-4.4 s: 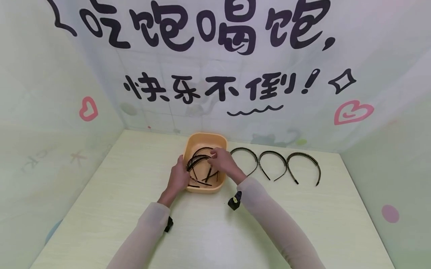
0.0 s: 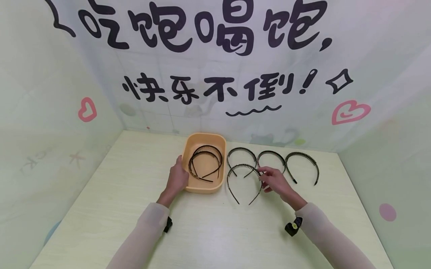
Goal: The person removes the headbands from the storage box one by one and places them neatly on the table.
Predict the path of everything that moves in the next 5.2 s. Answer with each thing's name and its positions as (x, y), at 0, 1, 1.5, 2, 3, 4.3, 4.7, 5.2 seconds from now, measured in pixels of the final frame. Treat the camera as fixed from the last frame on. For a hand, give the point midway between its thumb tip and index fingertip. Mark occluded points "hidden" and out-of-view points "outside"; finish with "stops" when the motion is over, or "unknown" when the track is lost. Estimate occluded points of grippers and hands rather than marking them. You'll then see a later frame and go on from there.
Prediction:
black toothed headband: (244, 182) (241, 190) (239, 193) stops
right hand: (252, 172) (249, 180) (247, 182) (246, 183) (246, 185) (213, 155) (202, 155) (198, 157)

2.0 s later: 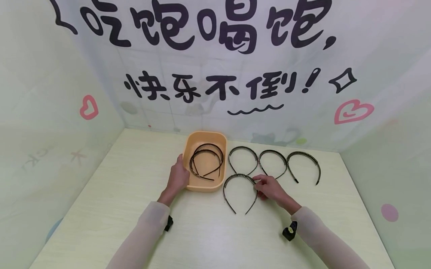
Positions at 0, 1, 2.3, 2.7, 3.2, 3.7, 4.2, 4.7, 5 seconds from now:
right hand: (247, 182) (247, 184) (214, 154) (204, 153) (199, 156) (201, 153) (204, 152) (205, 156) (205, 158)

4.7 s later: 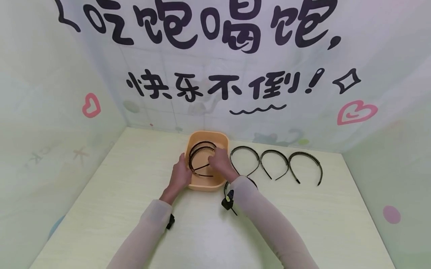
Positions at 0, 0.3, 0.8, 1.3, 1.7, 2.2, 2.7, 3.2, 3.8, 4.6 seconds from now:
black toothed headband: (204, 161) (204, 162) (204, 163) (203, 168) (213, 167) (221, 163) (227, 157) (229, 154) (240, 148) (255, 161)
right hand: (206, 155) (207, 157) (205, 154) (205, 155) (215, 153) (225, 149) (233, 146) (237, 147) (245, 147) (262, 157)

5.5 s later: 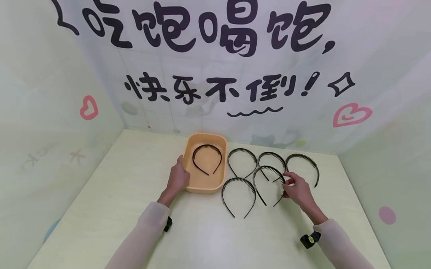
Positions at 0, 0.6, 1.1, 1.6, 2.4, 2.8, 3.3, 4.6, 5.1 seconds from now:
black toothed headband: (269, 185) (273, 195) (273, 199) stops
right hand: (277, 180) (281, 190) (283, 195) (282, 196) (282, 196) (274, 183) (245, 165) (203, 150) (200, 157)

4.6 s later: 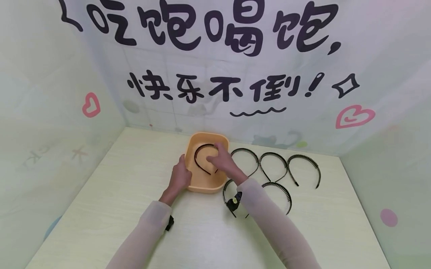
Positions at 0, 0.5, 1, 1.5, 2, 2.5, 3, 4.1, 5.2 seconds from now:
black toothed headband: (208, 158) (208, 158) (204, 159) (203, 157) (203, 157) (202, 158) (204, 156) (227, 160) (259, 165)
right hand: (205, 150) (202, 156) (203, 155) (205, 154) (205, 156) (206, 155) (211, 152) (236, 154) (269, 163)

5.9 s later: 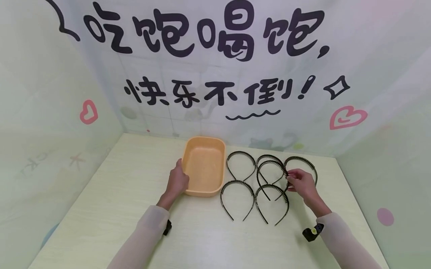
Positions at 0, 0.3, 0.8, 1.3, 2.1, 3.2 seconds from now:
black toothed headband: (272, 179) (280, 185) (290, 190) (296, 197) (307, 207) (308, 209)
right hand: (281, 174) (287, 180) (297, 187) (304, 193) (317, 204) (317, 206)

